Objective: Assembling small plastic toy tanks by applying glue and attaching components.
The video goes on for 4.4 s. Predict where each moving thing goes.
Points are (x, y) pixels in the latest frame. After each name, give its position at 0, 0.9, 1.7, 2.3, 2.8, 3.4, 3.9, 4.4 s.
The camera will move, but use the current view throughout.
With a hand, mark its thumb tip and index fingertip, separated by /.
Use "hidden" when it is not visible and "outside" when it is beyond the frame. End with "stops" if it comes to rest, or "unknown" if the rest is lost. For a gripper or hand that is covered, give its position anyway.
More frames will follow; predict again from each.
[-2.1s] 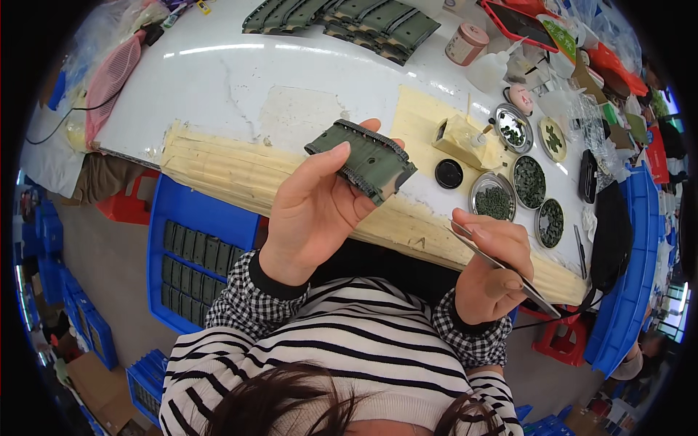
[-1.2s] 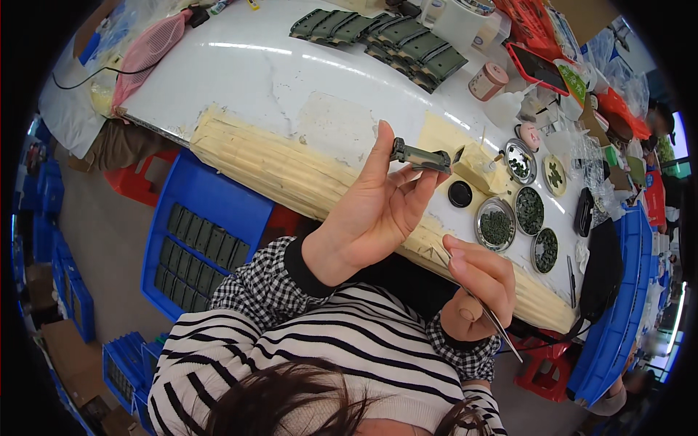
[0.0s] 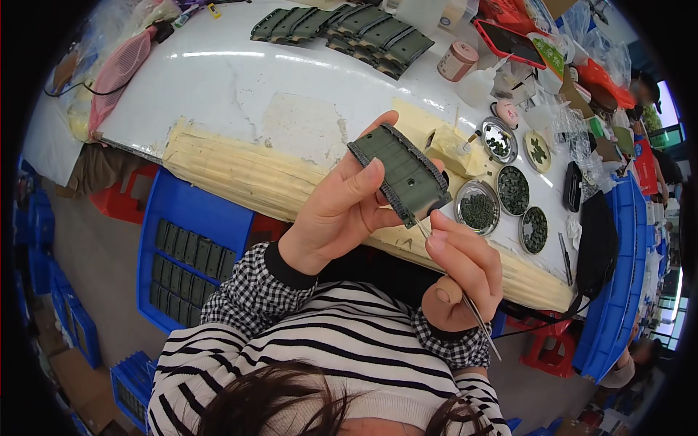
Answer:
camouflage toy tank hull: (399, 172) (396, 172) (395, 156) (362, 159) (336, 147) (325, 145) (391, 194) (418, 283)
metal tweezers: (464, 294) (463, 293) (475, 283) (535, 282) (565, 291) (572, 294) (476, 257) (481, 273)
left hand: (373, 153)/(396, 119) (372, 153)/(393, 115) (346, 126)/(401, 161) (316, 137)/(385, 162) (295, 130)/(368, 145) (286, 130)/(358, 140) (368, 184)/(373, 149) (406, 299)/(434, 280)
right hand: (420, 271)/(428, 240) (414, 273)/(426, 239) (451, 298)/(449, 245) (545, 295)/(529, 236) (578, 298)/(569, 247) (588, 298)/(578, 249) (391, 263)/(467, 231) (431, 313)/(470, 273)

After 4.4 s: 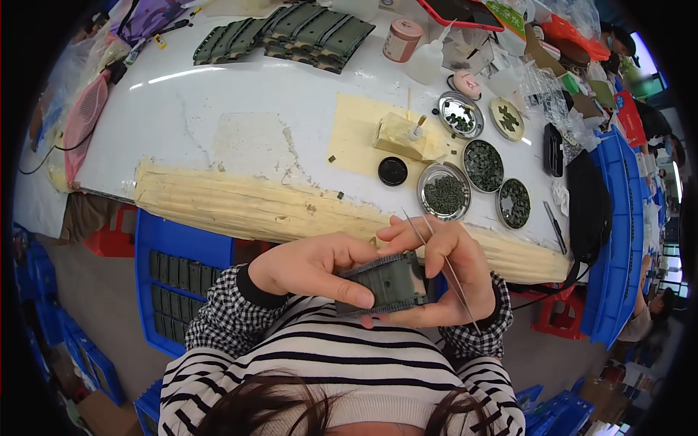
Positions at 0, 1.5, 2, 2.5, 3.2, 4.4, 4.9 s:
camouflage toy tank hull: (382, 284) (351, 205) (348, 200) (360, 195) (361, 203) (368, 210) (371, 215)
metal tweezers: (447, 267) (488, 159) (506, 221) (443, 235) (405, 284) (435, 259) (440, 262)
left hand: (370, 303)/(404, 277) (357, 218)/(365, 175) (366, 212)/(379, 205) (372, 200)/(382, 202) (362, 207)/(365, 219) (371, 225)/(344, 144) (371, 225)/(328, 141)
right hand: (398, 314)/(433, 269) (477, 154)/(483, 148) (467, 189)/(469, 175) (390, 216)/(389, 191) (396, 232)/(386, 208) (412, 205)/(406, 183) (410, 209)/(408, 187)

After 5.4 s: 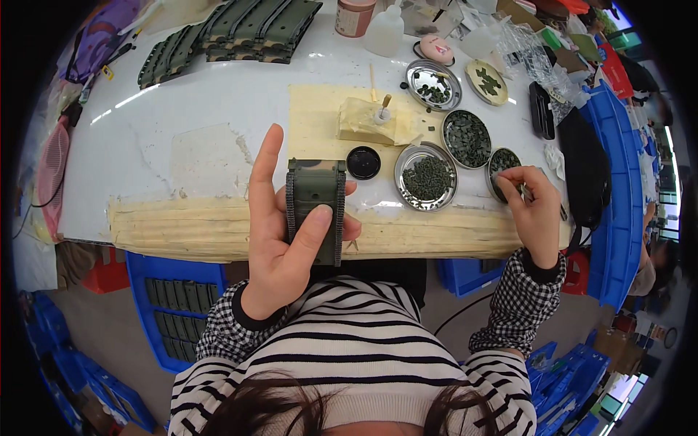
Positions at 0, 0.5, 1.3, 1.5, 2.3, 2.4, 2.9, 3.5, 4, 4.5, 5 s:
camouflage toy tank hull: (315, 209) (302, 210) (295, 210) (302, 212) (327, 218) (327, 219) (336, 218) (347, 230) (348, 234) (342, 221) (315, 199)
metal tweezers: (523, 191) (519, 185) (532, 188) (546, 197) (405, 279) (413, 271) (442, 257) (410, 277) (413, 289) (507, 218) (432, 133)
tiny green plastic part: hidden hidden hidden hidden (351, 204) (354, 209) (380, 196) (350, 202) hidden hidden hidden
left hand: (322, 207)/(275, 136) (309, 206)/(256, 135) (300, 213)/(301, 180) (316, 220)/(330, 206) (340, 206)/(353, 213) (343, 213)/(349, 221) (338, 225)/(312, 162) (358, 243)/(316, 163) (349, 245)/(309, 161) (343, 234)/(342, 167) (300, 169)/(335, 144)
right hand: (506, 183)/(509, 175) (501, 180)/(504, 179) (510, 173)/(512, 169) (516, 181)/(519, 177) (363, 221)/(360, 205) (366, 219)/(363, 203) (391, 207)/(395, 192) (371, 217)/(365, 198) (366, 234)/(362, 210) (446, 163)/(451, 147) (402, 113)/(401, 99)

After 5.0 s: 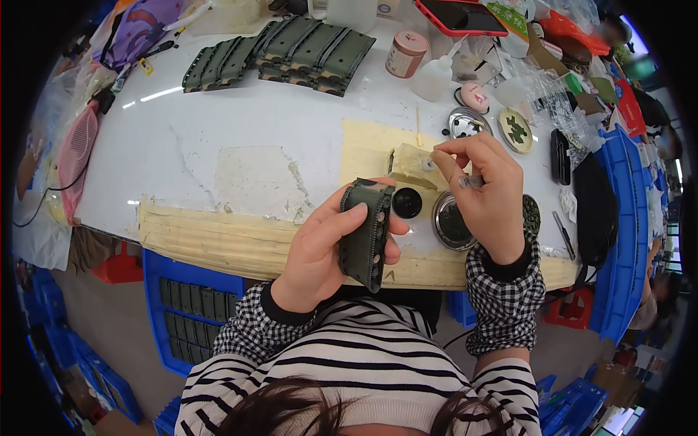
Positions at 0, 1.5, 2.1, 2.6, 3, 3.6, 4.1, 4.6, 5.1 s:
camouflage toy tank hull: (365, 232) (361, 224) (383, 234) (389, 234) (356, 231) (225, 180) (214, 165) (211, 173) (211, 173)
camouflage toy tank hull: (197, 69) (197, 69) (197, 69) (197, 69) (197, 69) (197, 69) (197, 69) (197, 68) (129, 89)
metal tweezers: (469, 182) (457, 195) (490, 259) (491, 264) (469, 193) (517, 225) (536, 256) (541, 282) (547, 256)
thin wooden glue applicator stick: (435, 156) (436, 159) (433, 216) (433, 219) (441, 158) (433, 152) stops
left hand: (356, 205)/(385, 184) (341, 204)/(362, 165) (367, 253)/(388, 186) (369, 254)/(392, 189) (365, 230)/(376, 186) (254, 177)/(231, 149) (230, 164)/(202, 145) (198, 59)/(186, 74) (118, 104)/(133, 85)
right hand: (445, 161)/(446, 149) (444, 161)/(446, 154) (450, 216)/(441, 198) (445, 213)/(444, 200) (457, 156)/(459, 150) (489, 197)/(496, 177) (517, 216)/(516, 207) (540, 242)/(524, 223) (576, 252)/(528, 219)

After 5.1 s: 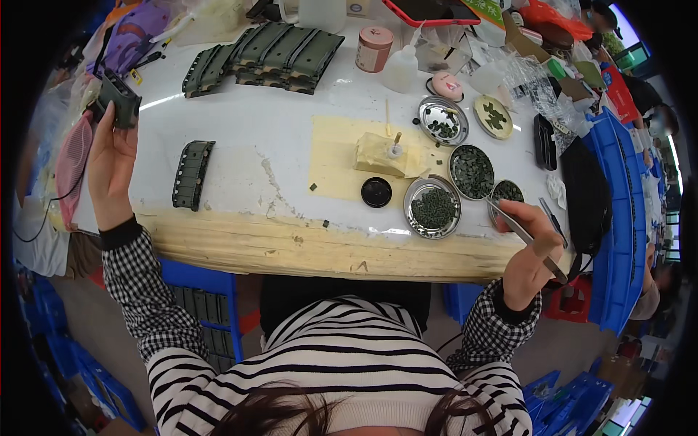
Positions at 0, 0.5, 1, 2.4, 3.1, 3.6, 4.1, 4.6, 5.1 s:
camouflage toy tank hull: (118, 100) (323, 216) (319, 230) (349, 237) (348, 239) (349, 239) (297, 220) (282, 221) (290, 220)
metal tweezers: (528, 239) (494, 206) (472, 201) (444, 274) (441, 274) (439, 271) (447, 214) (433, 205) (439, 256)
tiny green plastic fitting: hidden hidden hidden hidden hidden hidden (384, 198) (374, 191) (354, 232)
left hand: (108, 114)/(122, 96) (310, 230)/(321, 191) (327, 250)/(338, 194) (352, 211)/(373, 230) (348, 213)/(375, 228) (347, 215)/(376, 228) (312, 219)/(309, 168) (290, 211)/(300, 178) (301, 215)/(299, 178)
right hand: (558, 231)/(506, 203) (465, 197)/(459, 191) (440, 195)/(440, 192) (394, 269)/(396, 236) (387, 265)/(386, 234) (390, 262)/(386, 237) (416, 201)/(405, 197) (399, 195)/(395, 189) (408, 248)/(390, 235)

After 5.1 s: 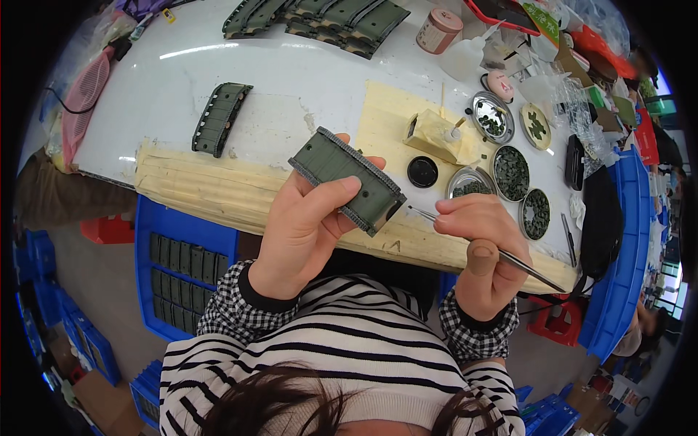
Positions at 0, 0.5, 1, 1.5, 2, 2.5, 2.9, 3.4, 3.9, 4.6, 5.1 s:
camouflage toy tank hull: (347, 181) (353, 185) stops
metal tweezers: (494, 250) (488, 241) (482, 247) (473, 259) (465, 276) (469, 280) (469, 283) (463, 284) (463, 281) (465, 282) (516, 212)
tiny green plastic fitting: (410, 207) (405, 204) (404, 202) (403, 203) (401, 212) (401, 213) (400, 217) (399, 215) (398, 215) (399, 214) hidden
left hand: (349, 179)/(347, 140) (352, 177)/(355, 142) (353, 176)/(356, 142) (357, 178)/(354, 142) (354, 181)/(358, 141) (351, 182)/(365, 142) unknown
right hand: (465, 235)/(447, 218) (453, 230)/(433, 213) (442, 230)/(429, 215) (444, 236)/(425, 220) (437, 285)/(422, 234) (419, 269)/(420, 237) (416, 276)/(418, 240) (412, 281)/(416, 240) (413, 275)/(414, 238) (413, 273)/(416, 241) (494, 195)/(487, 190)

